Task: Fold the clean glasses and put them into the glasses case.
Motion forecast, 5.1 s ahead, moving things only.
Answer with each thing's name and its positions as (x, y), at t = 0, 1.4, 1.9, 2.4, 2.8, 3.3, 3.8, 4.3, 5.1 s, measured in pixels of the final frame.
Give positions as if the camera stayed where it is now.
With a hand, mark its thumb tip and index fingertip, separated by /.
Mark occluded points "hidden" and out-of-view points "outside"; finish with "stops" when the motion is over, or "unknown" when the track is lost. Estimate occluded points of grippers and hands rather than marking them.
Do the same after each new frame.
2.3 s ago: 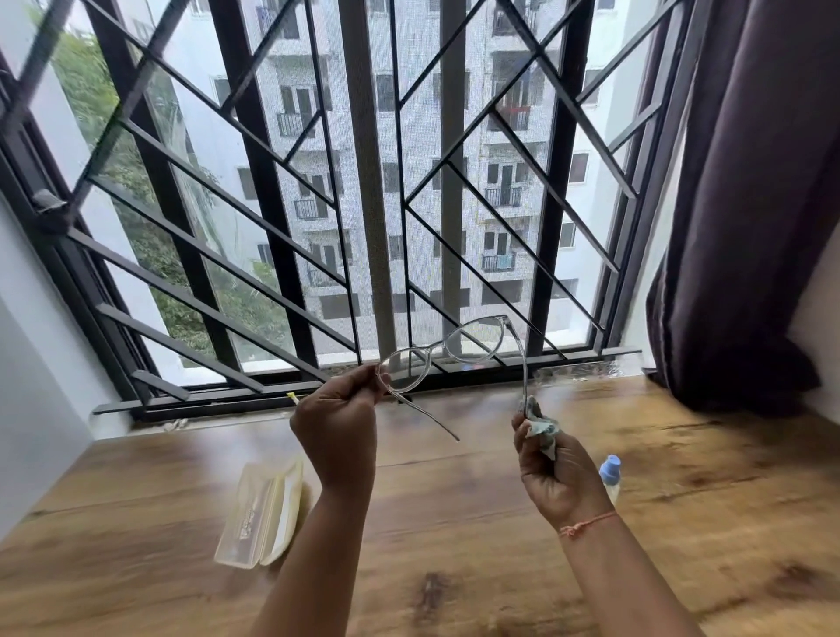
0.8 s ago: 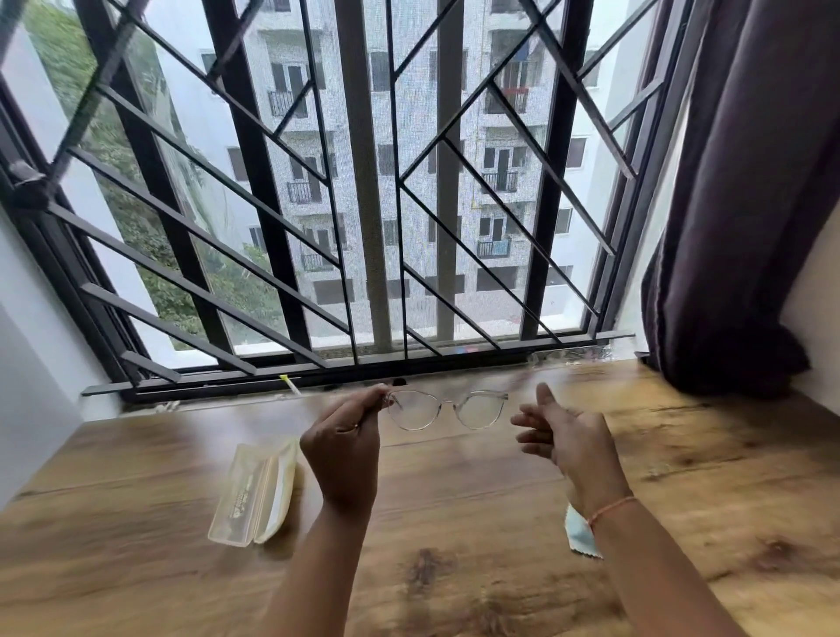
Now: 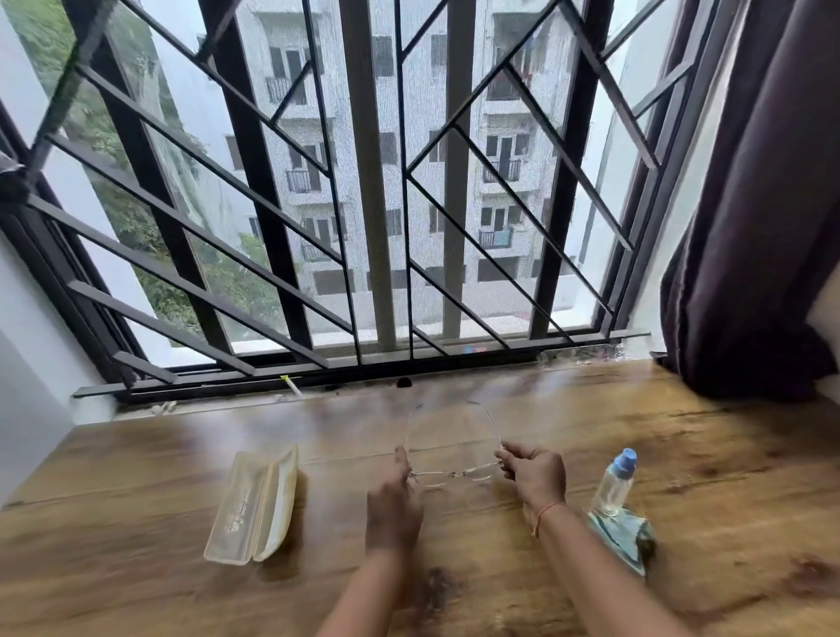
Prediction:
clear-framed eyeglasses: (454, 474) (452, 466) (428, 463) (428, 463) (428, 463) (435, 450) (384, 428) (442, 454) (453, 458)
left hand: (409, 483)/(402, 443) (408, 482)/(398, 445) (378, 491)/(350, 453) (404, 490)/(394, 476) (397, 481)/(400, 487) (403, 495)/(406, 486) (387, 461)/(385, 444) (400, 446)/(394, 422) (394, 436)/(394, 417)
right hand: (498, 458)/(500, 446) (498, 459)/(497, 446) (443, 432)/(443, 418) (440, 460)/(432, 454) (388, 498)/(412, 495) (411, 460)/(418, 458) (453, 408)/(444, 410) (534, 432)/(529, 420) (512, 429)/(515, 409)

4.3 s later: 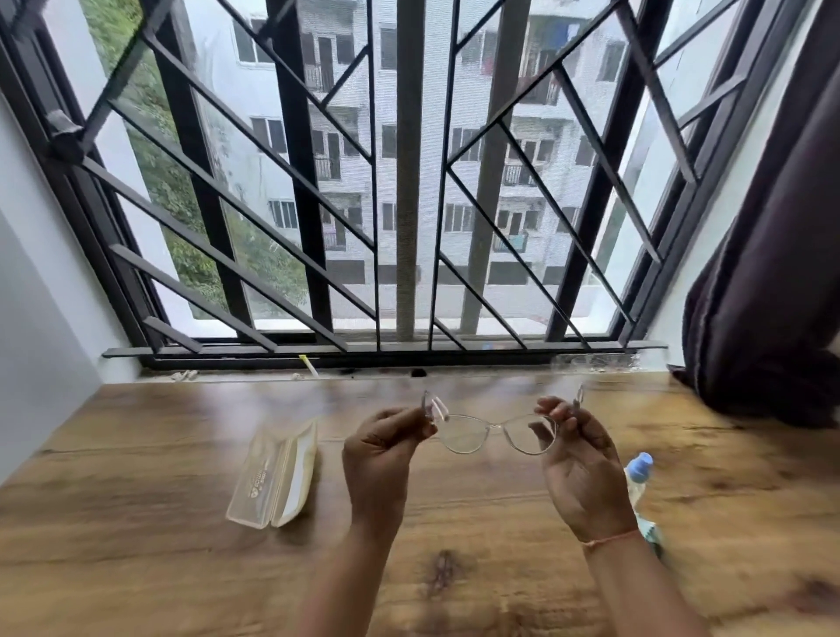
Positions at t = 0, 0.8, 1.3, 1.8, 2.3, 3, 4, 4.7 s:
clear-framed eyeglasses: (496, 431) (504, 434) (499, 440) (496, 434) (490, 447) (491, 461) (489, 425) (482, 443)
left hand: (428, 429)/(426, 404) (424, 419)/(429, 400) (426, 424)/(429, 408) (424, 417)/(433, 395) (416, 434)/(437, 424) (427, 448)/(442, 444) (469, 420)/(469, 408) (476, 441)/(478, 429)
right hand: (566, 426)/(560, 415) (543, 422)/(547, 403) (517, 431)/(508, 400) (528, 432)/(532, 420) (523, 443)/(525, 427) (521, 454)/(524, 439) (517, 410)/(515, 383) (534, 449)/(528, 443)

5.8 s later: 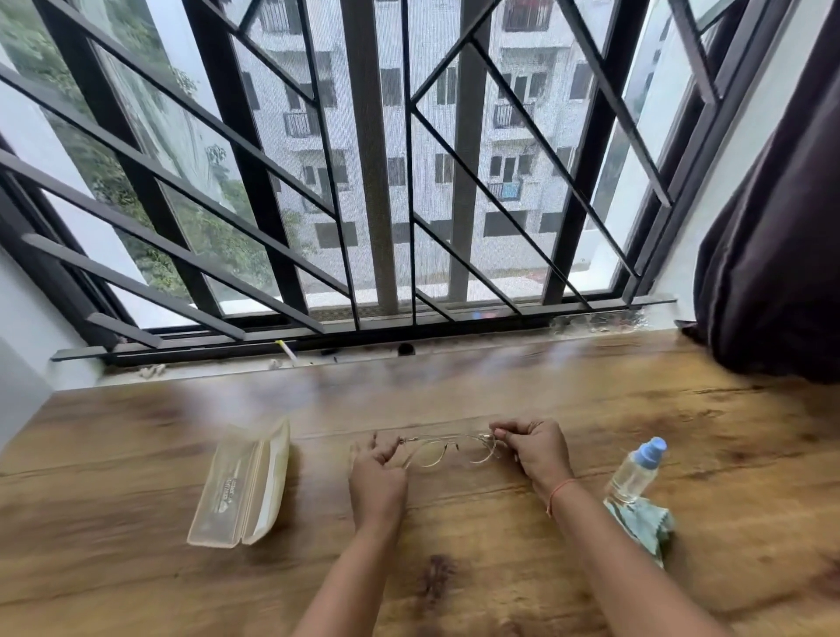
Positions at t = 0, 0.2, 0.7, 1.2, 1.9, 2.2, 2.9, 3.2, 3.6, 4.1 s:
clear-framed eyeglasses: (450, 448) (452, 452) (452, 452) (451, 452) (474, 449) stops
translucent pale yellow glasses case: (241, 486) (241, 486) (241, 486) (241, 486) (241, 486) (241, 486) (343, 429) (361, 424) (365, 428) (370, 432)
left hand: (418, 451)/(403, 436) (408, 457)/(398, 439) (392, 470)/(395, 435) (392, 474)/(392, 434) (339, 481)/(249, 526) (332, 496)/(257, 542) (319, 475)/(308, 459) (324, 468)/(317, 445) (319, 468)/(317, 446) (325, 472)/(327, 453)
right hand: (496, 437)/(491, 426) (496, 437)/(491, 429) (495, 437)/(491, 428) (497, 438)/(491, 429) (313, 390)/(322, 421) (273, 391)/(293, 416) (388, 436)/(392, 444) (395, 459)/(408, 447) (396, 462)/(409, 443) (510, 412)/(483, 393)

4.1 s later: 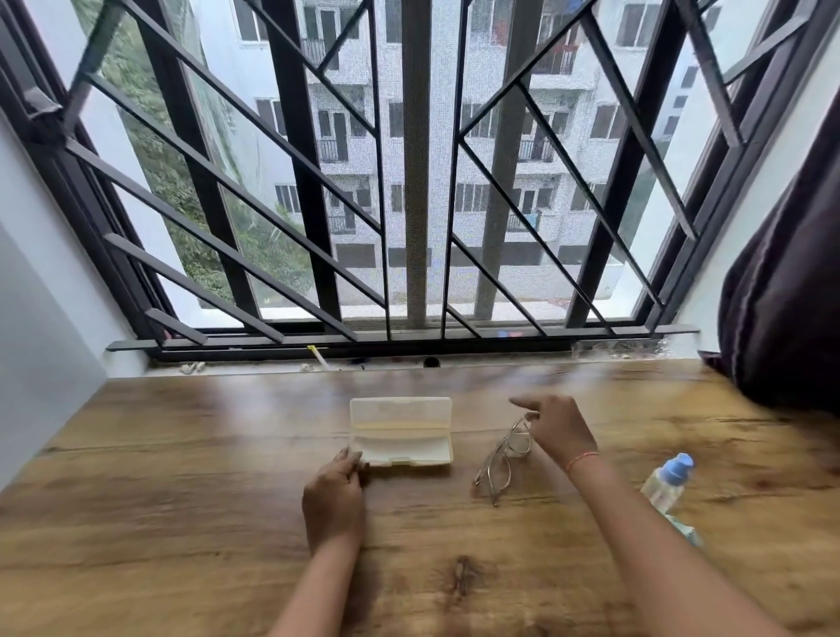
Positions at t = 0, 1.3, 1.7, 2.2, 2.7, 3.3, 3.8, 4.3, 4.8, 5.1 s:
clear-framed eyeglasses: (505, 456) (418, 438) (421, 442) (407, 449) (408, 448) (409, 449) (409, 449) (409, 449) hidden hidden
translucent pale yellow glasses case: (402, 433) (406, 436) (406, 436) (408, 437) (407, 436) (408, 437) (407, 437) (409, 444) (408, 448) (343, 466)
left hand: (358, 468)/(361, 450) (364, 475)/(367, 463) (364, 471)/(363, 449) (363, 470)/(340, 431) (364, 471)/(344, 431) (364, 469)/(349, 431) (366, 467)/(345, 429) (364, 466)/(337, 427) (369, 476)/(353, 438) (362, 530)/(314, 501)
right hand: (537, 423)/(511, 405) (470, 431)/(456, 421) (475, 438)/(461, 427) (463, 441)/(450, 432) (442, 444)/(450, 429) (436, 461)/(453, 419) (433, 460)/(468, 408) (437, 471)/(450, 413) (443, 444)/(453, 419) (382, 437)/(385, 422)

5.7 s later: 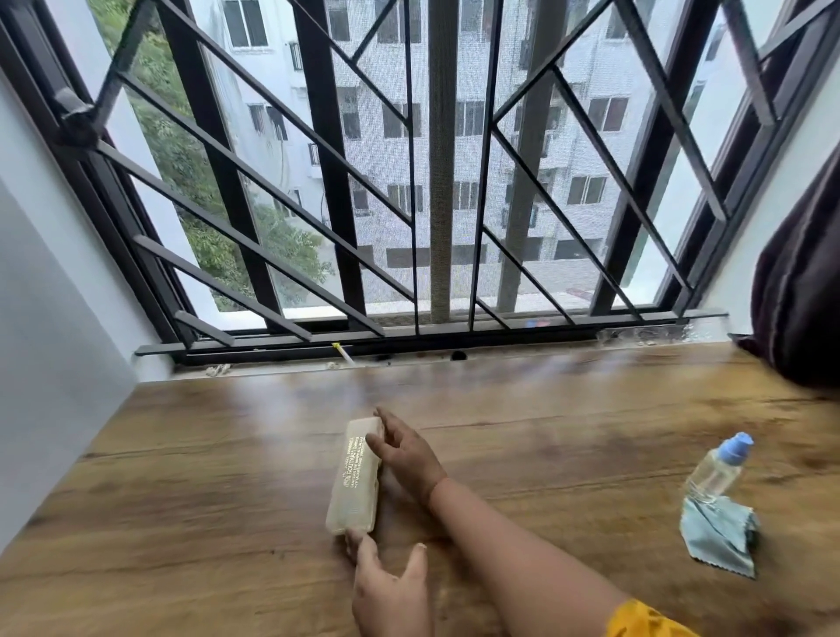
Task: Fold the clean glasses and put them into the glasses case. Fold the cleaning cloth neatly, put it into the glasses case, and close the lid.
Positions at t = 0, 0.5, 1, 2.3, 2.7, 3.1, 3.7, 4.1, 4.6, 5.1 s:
translucent pale yellow glasses case: (356, 475) (353, 479) (398, 508) stops
light green cleaning cloth: (718, 533) (718, 533) (718, 533) (577, 345) (583, 203) (601, 250) (585, 288) (602, 297) (611, 276) (626, 258)
left hand: (429, 542)/(355, 520) (432, 551)/(355, 517) (514, 544)/(444, 494) (532, 331)/(552, 327) (522, 158)/(547, 161) (516, 207)/(522, 227) (500, 210)/(511, 235) (520, 266)/(503, 230) (521, 252)/(531, 221) (541, 211)/(557, 196)
right hand: (362, 442)/(377, 413) (358, 441)/(384, 415) (559, 478)/(560, 452) (611, 382)/(624, 351) (658, 199)/(677, 190) (675, 179)/(692, 198) (676, 242)/(664, 206) (689, 269)/(672, 219) (691, 253)/(704, 231) (705, 226)/(736, 210)

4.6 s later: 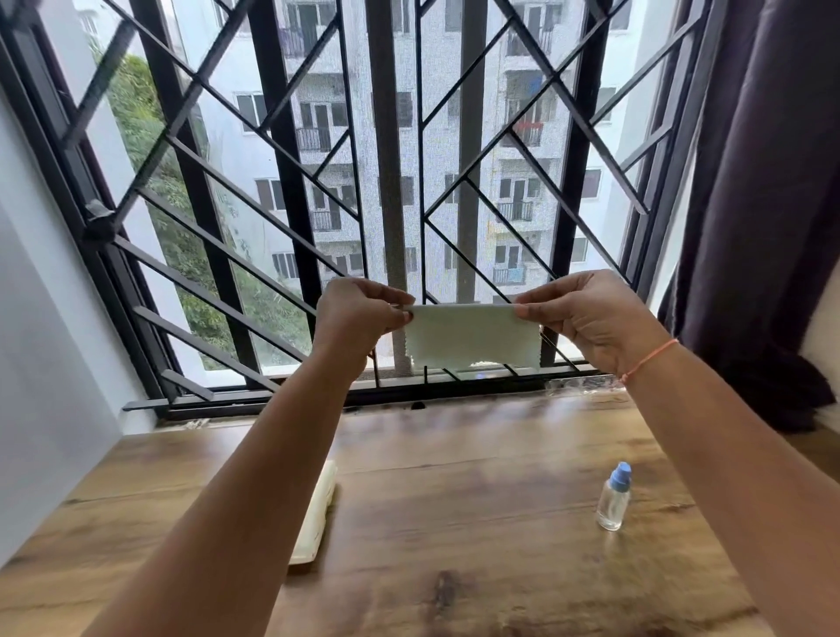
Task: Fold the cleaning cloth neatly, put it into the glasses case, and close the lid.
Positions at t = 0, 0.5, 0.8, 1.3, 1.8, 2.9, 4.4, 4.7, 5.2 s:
light green cleaning cloth: (472, 336) (477, 324) (481, 316) (469, 348) (465, 337) (483, 408) (479, 386) (463, 402) (454, 407)
left hand: (408, 320)/(411, 300) (414, 293)/(419, 285) (415, 289)/(422, 287) (453, 295)/(456, 293) (460, 253)/(472, 270) (461, 386)/(452, 371) (452, 393)/(435, 343) (439, 410)/(436, 383) (430, 403)/(429, 387)
right hand: (517, 320)/(522, 305) (522, 302)/(531, 293) (526, 290)/(541, 285) (472, 305)/(485, 280) (465, 283)/(479, 269) (503, 403)/(489, 378) (501, 390)/(517, 339) (487, 410)/(490, 383) (479, 408)/(482, 398)

